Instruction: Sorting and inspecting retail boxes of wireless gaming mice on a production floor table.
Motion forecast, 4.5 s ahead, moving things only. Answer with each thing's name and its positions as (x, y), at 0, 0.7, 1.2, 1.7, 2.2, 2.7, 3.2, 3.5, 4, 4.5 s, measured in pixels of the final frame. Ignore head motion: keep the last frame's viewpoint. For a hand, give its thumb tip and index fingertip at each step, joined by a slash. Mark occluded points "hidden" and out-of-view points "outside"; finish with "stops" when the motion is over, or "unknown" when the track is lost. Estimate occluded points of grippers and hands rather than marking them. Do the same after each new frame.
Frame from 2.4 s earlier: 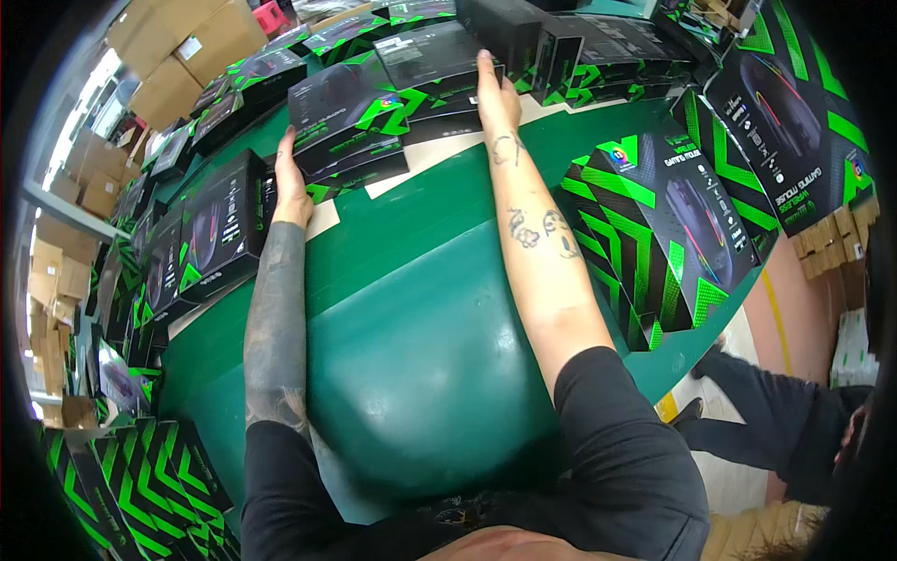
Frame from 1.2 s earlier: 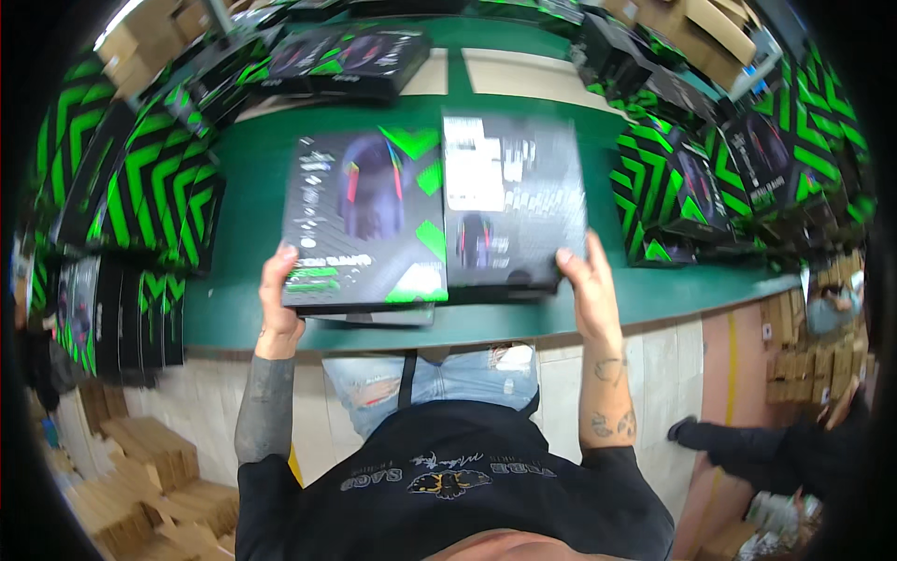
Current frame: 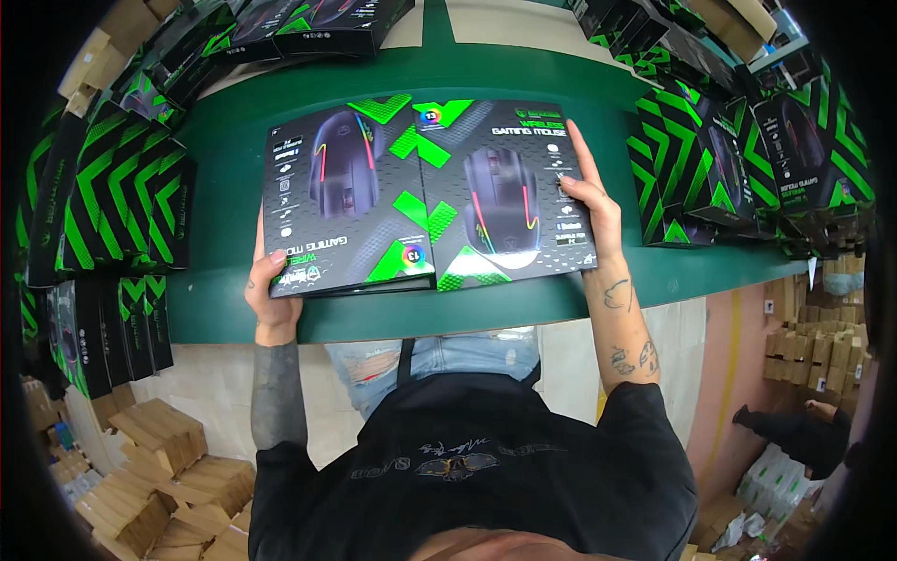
black and green mouse box: (348, 196) (345, 192) (310, 187) (333, 188) (351, 187) (368, 186) (367, 192) (379, 196) (333, 38) (333, 38)
black and green mouse box: (507, 189) (521, 185) (507, 204) (502, 183) (498, 199) (557, 166) (560, 156) (520, 174) (461, 18) (461, 18)
black and green mouse box: (357, 290) (357, 290) (357, 290) (357, 290) (357, 290) (357, 290) (357, 290) (357, 290) (357, 290) (345, 201)
left hand: (268, 253)/(277, 202) (346, 293)/(266, 186) (326, 271)/(262, 216) (424, 227)/(415, 229) (423, 275)/(425, 242) (456, 260)/(453, 154) (320, 256)/(180, 252) (358, 301)/(280, 196) (229, 118)/(194, 93) (306, 273)/(268, 207)
right hand: (567, 182)/(561, 127) (581, 159)/(587, 112) (407, 132)/(402, 49) (591, 77)/(603, 58) (578, 245)/(617, 174) (633, 231)/(602, 182) (635, 222)/(619, 185) (543, 281)/(595, 171) (470, 55)/outside (523, 161)/(534, 116)

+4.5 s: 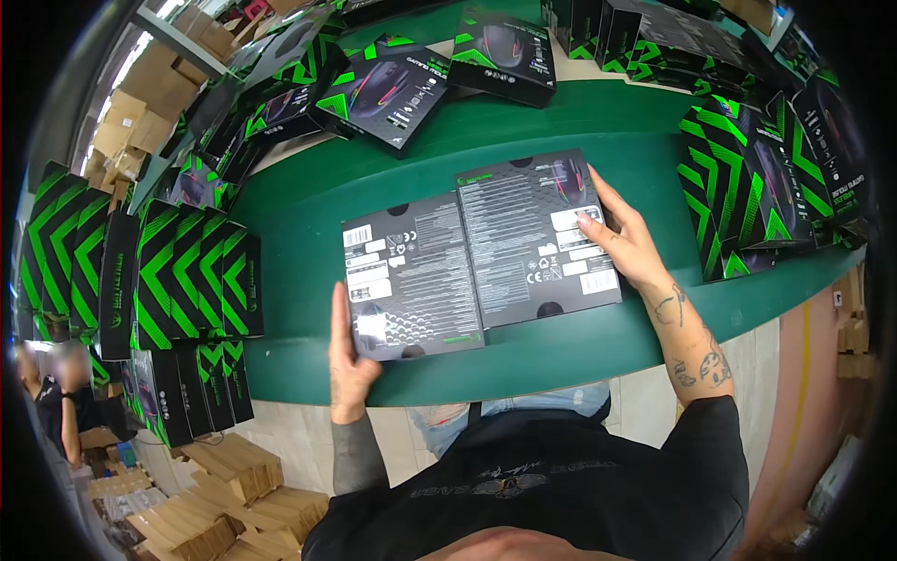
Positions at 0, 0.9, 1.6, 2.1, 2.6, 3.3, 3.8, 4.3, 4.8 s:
black and green mouse box: (411, 278) (393, 291) (406, 274) (409, 270) (409, 275) (414, 285) (400, 133) (419, 116) outside
black and green mouse box: (537, 238) (518, 217) (543, 251) (543, 252) (544, 256) (547, 263) (444, 91) (483, 123) (425, 32)
left hand: (381, 343)/(338, 283) (322, 327)/(317, 292) (312, 343)/(325, 315) (335, 316)/(335, 307) (345, 335)/(339, 326) (411, 381)/(355, 319) (372, 229)/(343, 156) (452, 231)/(370, 129) (288, 156)/(243, 170)
right hand: (579, 218)/(585, 165) (643, 223)/(615, 204) (529, 210)/(544, 164) (657, 148)/(619, 169) (657, 178)/(628, 180) (582, 256)/(590, 173) (491, 209)/(476, 138) (521, 142)/(464, 130) (470, 209)/(471, 208)

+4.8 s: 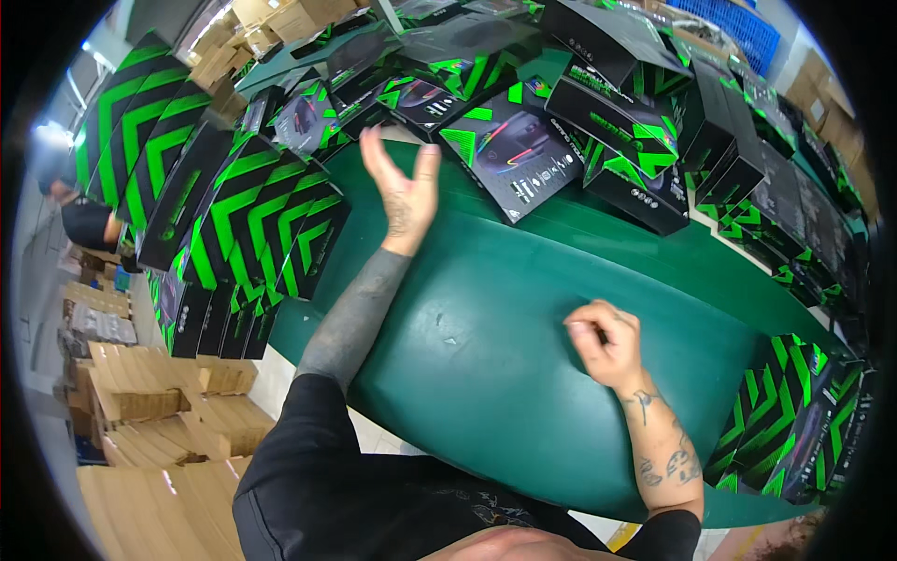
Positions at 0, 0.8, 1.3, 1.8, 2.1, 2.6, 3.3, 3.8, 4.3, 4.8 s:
black and green mouse box: (514, 151) (514, 151) (514, 151) (474, 122) (458, 84) (506, 114) hidden hidden hidden hidden
black and green mouse box: (306, 119) (277, 91) (343, 75) (343, 75) hidden hidden hidden hidden hidden hidden
black and green mouse box: (708, 126) (708, 126) (708, 126) (708, 126) (708, 126) (708, 126) (688, 115) (537, 133) (437, 344) (489, 366)
black and green mouse box: (739, 143) (739, 143) (739, 143) (739, 143) (739, 143) (739, 143) (714, 138) (632, 186) (605, 371) (613, 393)
left hand: (428, 149)/(373, 132) (286, 89)/(295, 98) (376, 35)/(376, 39) (533, 175)/(542, 117) (505, 101)/(491, 52) (606, 178)/(616, 159) (708, 115)/(659, 79) (414, 123)/(448, 116) (390, 358)/(377, 296) (449, 435)/(427, 332)
right hand: (572, 313)/(573, 311) (575, 321)/(579, 318) (573, 320)/(576, 318) (568, 309)/(570, 305) (561, 308)/(561, 303) (555, 305)/(557, 301) (558, 303)/(558, 300) (606, 272)/(586, 256) (657, 334)/(667, 285) (630, 391)/(682, 341)

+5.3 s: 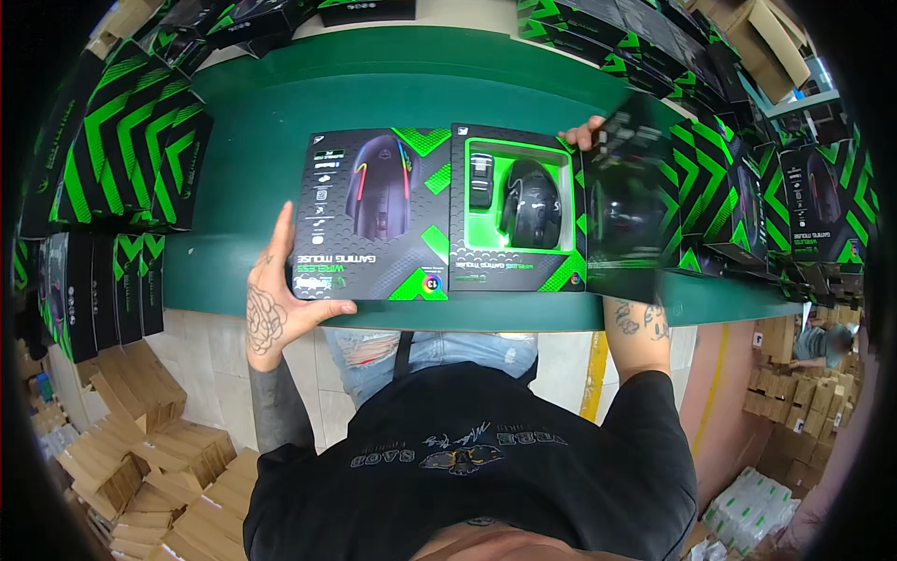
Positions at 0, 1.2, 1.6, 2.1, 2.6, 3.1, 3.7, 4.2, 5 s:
black and green mouse box: (371, 215) (371, 202) (353, 222) (210, 291) hidden hidden (49, 258) (49, 258) hidden
black and green mouse box: (519, 208) (523, 210) (546, 211) outside hidden hidden hidden hidden hidden
black and green mouse box: (593, 8) (593, 8) (593, 8) (593, 8) (593, 8) (593, 8) (593, 8) (593, 8) outside
black and green mouse box: (650, 35) (650, 35) (650, 35) (650, 35) (650, 35) (650, 35) (650, 35) (650, 35) (550, 0)
black and green mouse box: (604, 50) (604, 50) (604, 50) (604, 50) (604, 50) (604, 50) (604, 50) (604, 50) (436, 17)
black and green mouse box: (676, 86) (676, 86) (676, 86) (676, 86) (676, 86) (676, 86) (676, 86) (676, 86) (537, 40)
left hand: (361, 310)/(293, 203) (339, 261)/(288, 227) (369, 282)/(317, 215) (222, 353)/(186, 285) unknown
right hand: (618, 135)/(589, 129) (559, 145)/(562, 120) (574, 245)/(582, 200) (547, 5)/outside (425, 130)/(426, 92) (407, 97)/(411, 94) (428, 89)/(428, 84) (548, 38)/(571, 38) (594, 3)/(575, 6)

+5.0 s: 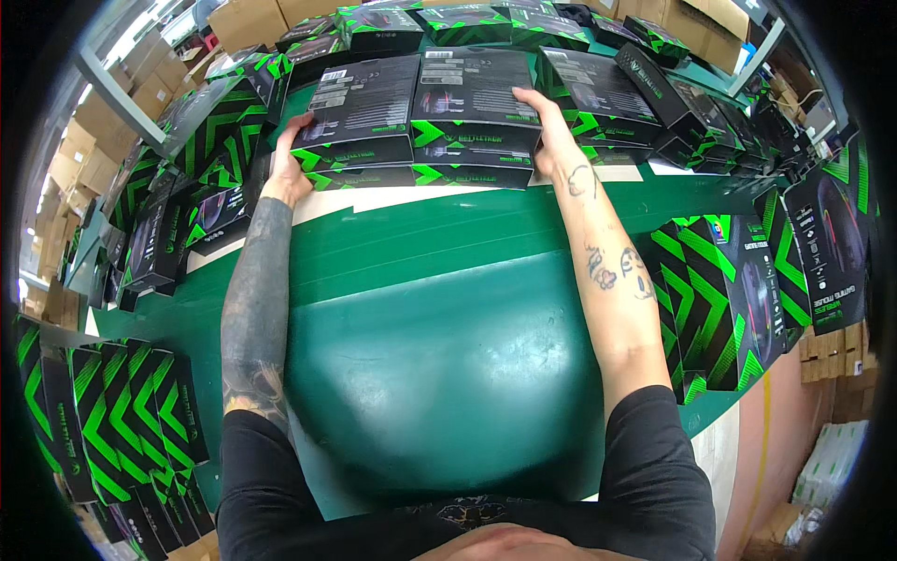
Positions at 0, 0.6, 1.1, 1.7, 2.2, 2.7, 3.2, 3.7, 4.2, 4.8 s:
black and green mouse box: (357, 109) (308, 335) (334, 396) (340, 540) (183, 506) (329, 462) (372, 472) (345, 473) (242, 359) (242, 359)
black and green mouse box: (476, 98) (481, 261) (502, 345) (515, 497) (517, 519) (550, 487) (508, 454) (498, 429) (377, 249) (377, 249)
black and green mouse box: (362, 175) (371, 413) (371, 413) (371, 413) (371, 413) (371, 413) (371, 413) (371, 413) (371, 413) (363, 406)
black and green mouse box: (472, 174) (508, 416) (508, 416) (508, 416) (508, 416) (508, 416) (508, 416) (508, 416) (508, 416) (505, 446)
left hand: (302, 116)/(319, 118) (275, 359)/(267, 308) (284, 364)/(278, 316) (351, 546)/(261, 458) (310, 505)/(294, 487) (287, 516)/(285, 495) (309, 538)/(275, 516) (351, 524)/(296, 498) (306, 486)/(233, 424) (298, 489)/(277, 460)
right hand: (522, 88)/(505, 97) (602, 288)/(578, 240) (582, 323)/(558, 301) (616, 422)/(561, 319) (347, 533)/(297, 457) (586, 444)/(426, 285) (575, 509)/(571, 466) (568, 496)/(555, 484) (529, 351)/(534, 306) (525, 358)/(518, 299)

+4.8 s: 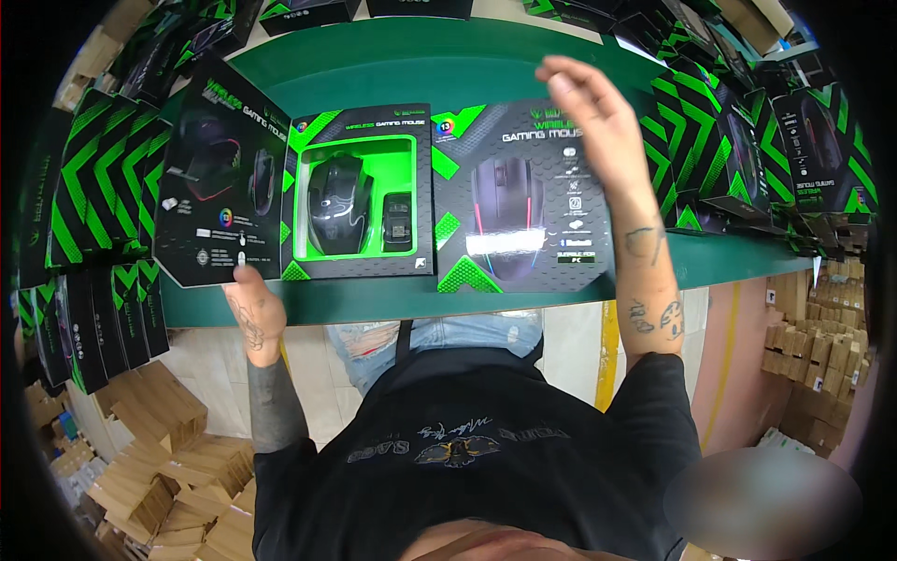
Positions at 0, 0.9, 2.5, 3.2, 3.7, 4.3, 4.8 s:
black and green mouse box: (359, 194) (273, 215) hidden hidden hidden hidden hidden
black and green mouse box: (519, 199) (500, 219) hidden hidden hidden hidden hidden
left hand: (276, 251)/(259, 223) (301, 341)/(284, 311) (340, 128)/(320, 89) (343, 125)/(331, 90) (344, 123)/(332, 89) outside outside
right hand: (557, 84)/(549, 63) (411, 219)/(369, 125) (476, 111)/(484, 88) (480, 115)/(486, 99) (481, 114)/(487, 96) (645, 12)/(610, 37) outside/(616, 41)

